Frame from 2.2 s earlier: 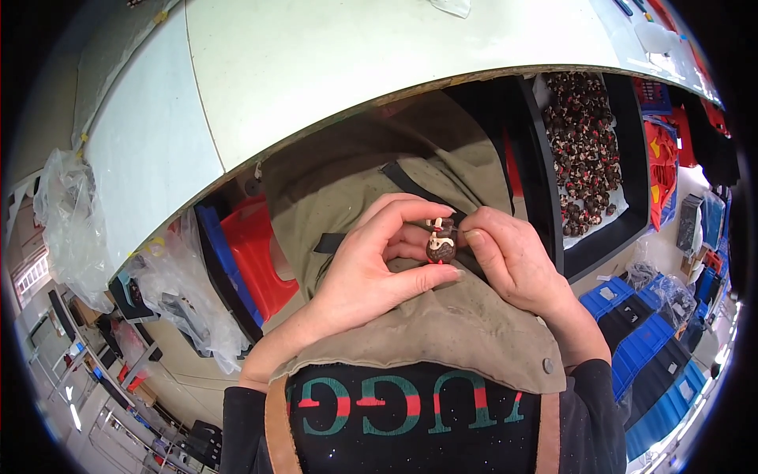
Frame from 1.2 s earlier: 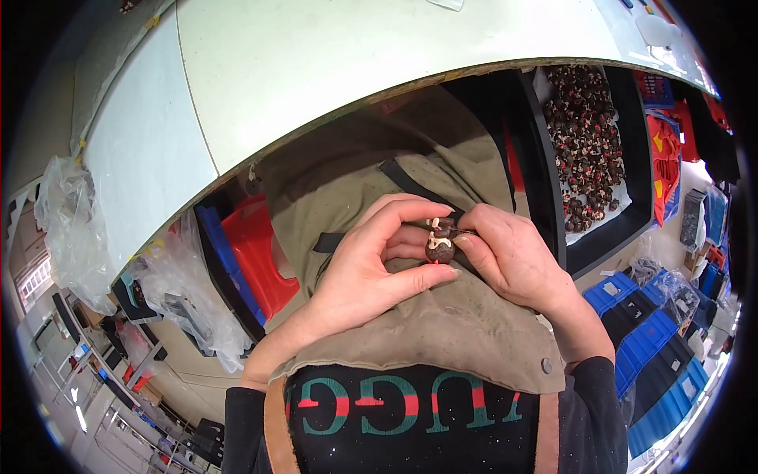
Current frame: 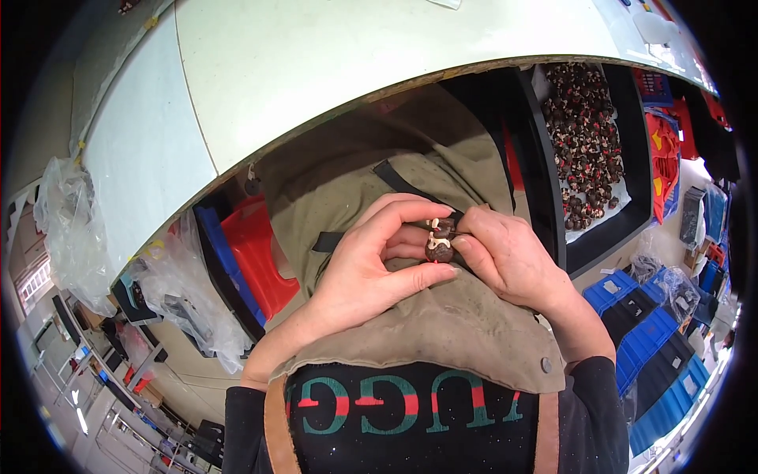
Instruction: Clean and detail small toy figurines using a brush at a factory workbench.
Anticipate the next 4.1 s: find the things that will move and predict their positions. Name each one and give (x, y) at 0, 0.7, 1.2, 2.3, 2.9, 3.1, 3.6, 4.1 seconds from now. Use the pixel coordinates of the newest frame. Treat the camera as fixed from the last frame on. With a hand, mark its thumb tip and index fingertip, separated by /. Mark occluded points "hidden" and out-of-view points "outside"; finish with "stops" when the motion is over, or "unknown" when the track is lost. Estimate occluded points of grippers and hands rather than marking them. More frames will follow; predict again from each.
small metal scraping tool: (459, 233) (463, 234) (490, 212) (467, 225) stops
right hand: (455, 244)/(470, 241) (455, 248)/(470, 241) (461, 224)/(472, 215) (471, 234)/(472, 228) unknown

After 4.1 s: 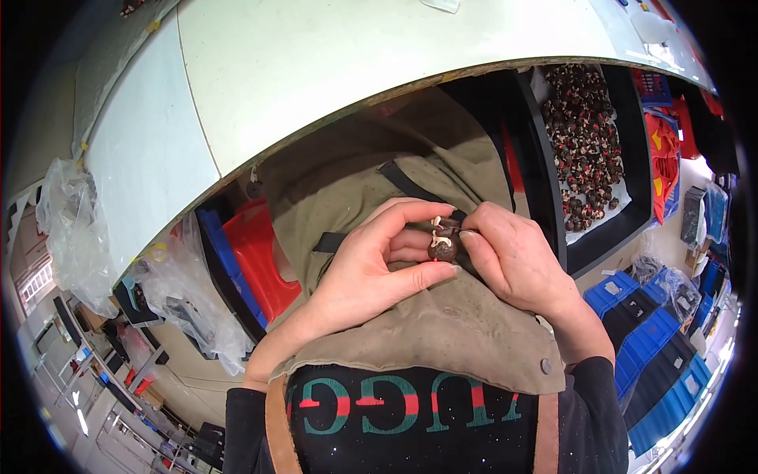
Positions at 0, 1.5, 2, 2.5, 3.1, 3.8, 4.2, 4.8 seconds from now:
small brown toy figurine: (443, 239) (412, 214) (401, 250) (420, 229) stops
red-handled paintbrush: hidden hidden hidden (586, 169) (543, 204) (534, 202) (524, 208) (528, 204)
left hand: (445, 274)/(446, 210) (403, 188)/(423, 194) (404, 207)/(430, 216) (434, 261)/(438, 203) (439, 266)/(439, 206) (440, 262)/(438, 201) stops

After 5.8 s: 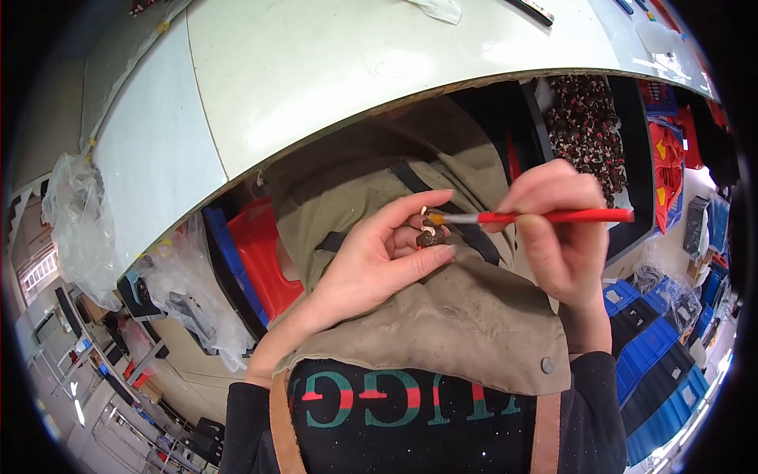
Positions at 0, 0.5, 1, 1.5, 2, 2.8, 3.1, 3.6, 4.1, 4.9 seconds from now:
small brown toy figurine: (431, 230) (434, 229) (437, 228) (443, 228) (440, 230) (445, 217) (445, 210) (435, 205) (438, 223) (438, 231)
red-handled paintbrush: (532, 217) (541, 210) (538, 210) (536, 214) (538, 215) (493, 196) (494, 197) (480, 202) (564, 167) (529, 215)
left hand: (447, 253)/(447, 196) (452, 253)/(450, 197) (453, 252)/(451, 199) (459, 252)/(456, 199) (456, 253)/(455, 200) (454, 243)/(451, 194) (441, 228)/(445, 189) (440, 217)/(440, 169) (447, 250)/(446, 178) (449, 260)/(453, 185)
right hand: (515, 210)/(531, 201) (524, 206)/(530, 198) (516, 211)/(523, 201) (525, 211)/(531, 204) (522, 213)/(527, 204) (480, 212)/(472, 190) (465, 232)/(470, 199) (443, 240)/(470, 212) (551, 161)/(539, 195) (548, 200)/(518, 218)

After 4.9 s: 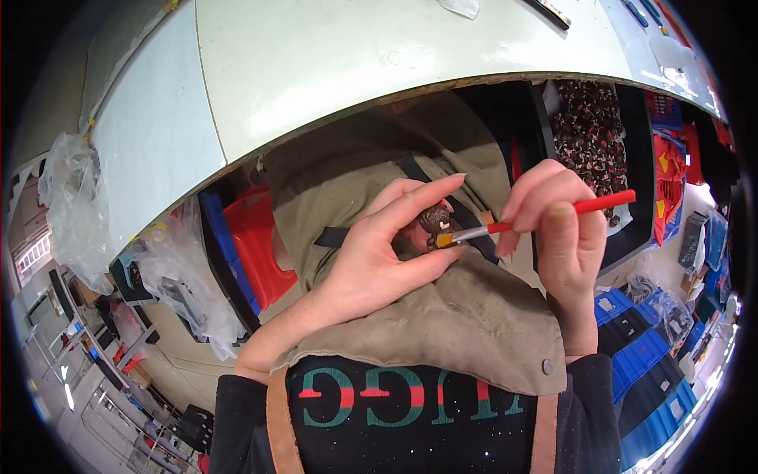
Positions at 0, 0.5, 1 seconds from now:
red-handled paintbrush: (537, 217) (548, 216) (552, 201)
right hand: (558, 202)/(524, 219) (561, 204)/(536, 219) (556, 198)/(529, 203)

